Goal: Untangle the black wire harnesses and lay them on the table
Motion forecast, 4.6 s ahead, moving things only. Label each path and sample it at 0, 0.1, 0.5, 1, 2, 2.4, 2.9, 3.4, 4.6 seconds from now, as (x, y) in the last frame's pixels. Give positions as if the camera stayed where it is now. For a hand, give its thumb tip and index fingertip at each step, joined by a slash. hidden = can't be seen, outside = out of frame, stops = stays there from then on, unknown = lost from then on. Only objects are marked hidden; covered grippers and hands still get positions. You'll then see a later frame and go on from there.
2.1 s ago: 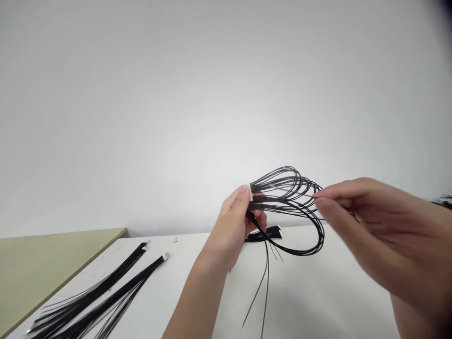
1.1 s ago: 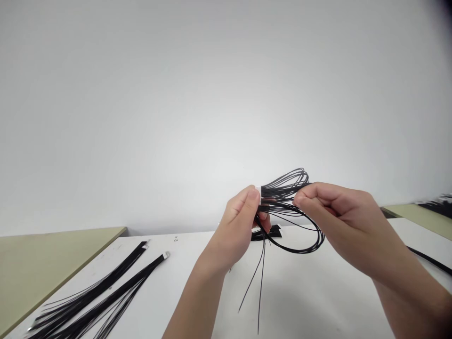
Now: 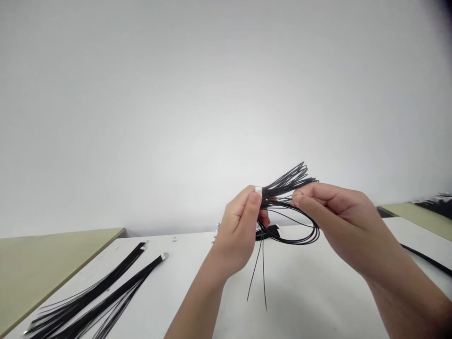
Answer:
looped black wire harness with white connectors: (286, 199) (284, 198) (295, 192) (286, 190) (282, 187) (282, 187) (280, 186) (286, 194) (283, 200)
left hand: (261, 190)/(269, 214) (260, 190)/(269, 214) (263, 189)/(272, 215) (233, 180)/(254, 189) (230, 181)/(251, 188) (231, 181)/(252, 187) (231, 180)/(250, 186) (240, 180)/(257, 196) (254, 187)/(258, 212)
right hand: (295, 200)/(301, 218) (291, 200)/(290, 212) (288, 204)/(282, 210) (330, 176)/(319, 176) (275, 224)/(277, 236) (278, 221)/(278, 232) (304, 214)/(307, 225) (434, 161)/(390, 171) (293, 206)/(289, 209)

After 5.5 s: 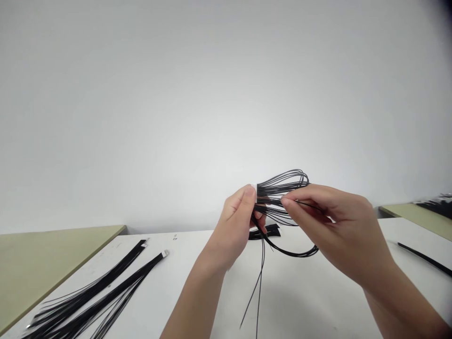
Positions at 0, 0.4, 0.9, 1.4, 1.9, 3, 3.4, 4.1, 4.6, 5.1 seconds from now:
looped black wire harness with white connectors: (279, 201) (279, 200) (273, 179) (268, 173) (270, 169) (270, 170) (272, 172) (282, 195) (286, 197) (286, 199)
left hand: (255, 186)/(259, 211) (254, 186)/(260, 210) (227, 176)/(244, 187) (222, 176)/(241, 182) (221, 176)/(242, 181) (221, 175)/(244, 180) (225, 175)/(245, 181) (240, 179)/(251, 196) (252, 183)/(256, 207) (254, 186)/(259, 210)
right hand: (290, 205)/(286, 210) (289, 203)/(285, 205) (308, 191)/(304, 196) (273, 219)/(269, 226) (283, 209)/(280, 219) (283, 212)/(279, 216) (295, 200)/(295, 206) (385, 159)/(373, 163) (306, 211)/(314, 224) (299, 210)/(305, 224)

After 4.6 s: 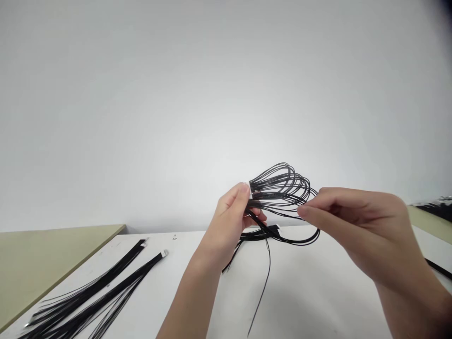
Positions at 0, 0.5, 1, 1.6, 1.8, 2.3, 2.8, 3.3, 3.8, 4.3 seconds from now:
looped black wire harness with white connectors: (282, 198) (283, 199) (284, 199) (285, 198) (284, 198) (276, 193) (275, 193) (274, 194) (275, 190) (272, 188)
left hand: (249, 184)/(253, 207) (252, 186)/(257, 210) (252, 187)/(260, 209) (253, 187)/(262, 209) (254, 189)/(263, 212) (253, 188)/(262, 210) (254, 188)/(263, 211) (255, 188)/(264, 210) (256, 189)/(266, 211) (255, 188)/(261, 210)
right hand: (302, 211)/(310, 224) (295, 210)/(302, 225) (297, 208)/(305, 225) (297, 204)/(307, 224) (297, 203)/(308, 223) (281, 204)/(284, 213) (281, 204)/(281, 213) (280, 204)/(281, 215) (277, 204)/(279, 215) (274, 203)/(271, 208)

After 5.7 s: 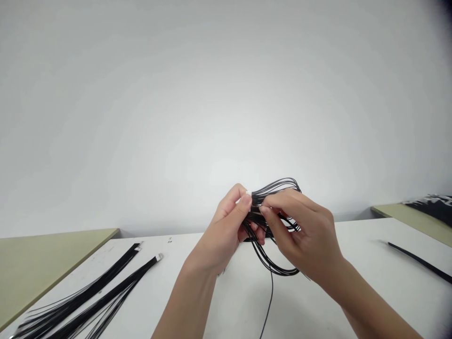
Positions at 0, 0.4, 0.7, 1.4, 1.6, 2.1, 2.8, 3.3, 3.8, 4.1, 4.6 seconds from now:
looped black wire harness with white connectors: (270, 193) (269, 193) (275, 210) (272, 196) (272, 196) (272, 194) (265, 185) (267, 186) (275, 195) (283, 208) (278, 210)
left hand: (253, 193)/(249, 212) (252, 194)/(250, 214) (246, 191)/(247, 212) (251, 196)/(251, 215) (253, 195)/(253, 214) (253, 194)/(253, 213) (223, 181)/(234, 191) (226, 181)/(228, 196) (237, 184)/(236, 203) (242, 186)/(247, 204) (247, 187)/(251, 207)
right hand: (270, 211)/(267, 218) (271, 210)/(271, 217) (298, 204)/(298, 215) (274, 211)/(273, 220) (273, 212)/(271, 219) (270, 210)/(267, 218) (279, 243)/(266, 230) (337, 220)/(323, 219) (403, 173)/(358, 182) (368, 200)/(364, 178) (296, 215)/(298, 226)

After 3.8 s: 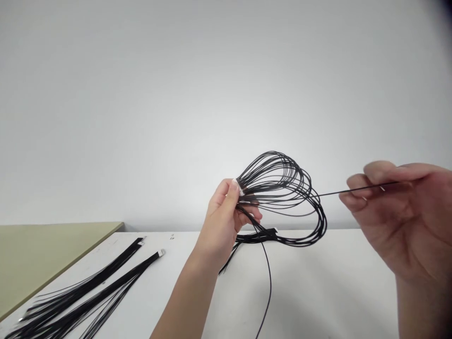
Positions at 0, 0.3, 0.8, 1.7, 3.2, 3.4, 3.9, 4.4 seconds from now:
looped black wire harness with white connectors: (280, 192) (287, 205) (282, 208) (274, 212) (256, 181) (261, 187) (272, 197) (273, 197)
left hand: (242, 181)/(240, 200) (247, 183)/(251, 201) (251, 184)/(255, 204) (254, 185)/(260, 205) (220, 175)/(227, 186) (228, 177)/(234, 191) (244, 185)/(248, 203) (245, 184)/(249, 207)
right hand: (418, 173)/(368, 181) (379, 200)/(374, 176) (301, 214)/(302, 225) (286, 211)/(282, 218) (346, 187)/(327, 186) (360, 174)/(343, 176) (285, 210)/(285, 218) (284, 208)/(289, 225)

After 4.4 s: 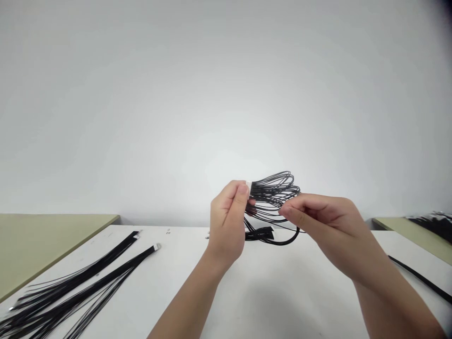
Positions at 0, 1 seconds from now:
right hand: (284, 209)/(288, 226) (272, 205)/(279, 200)

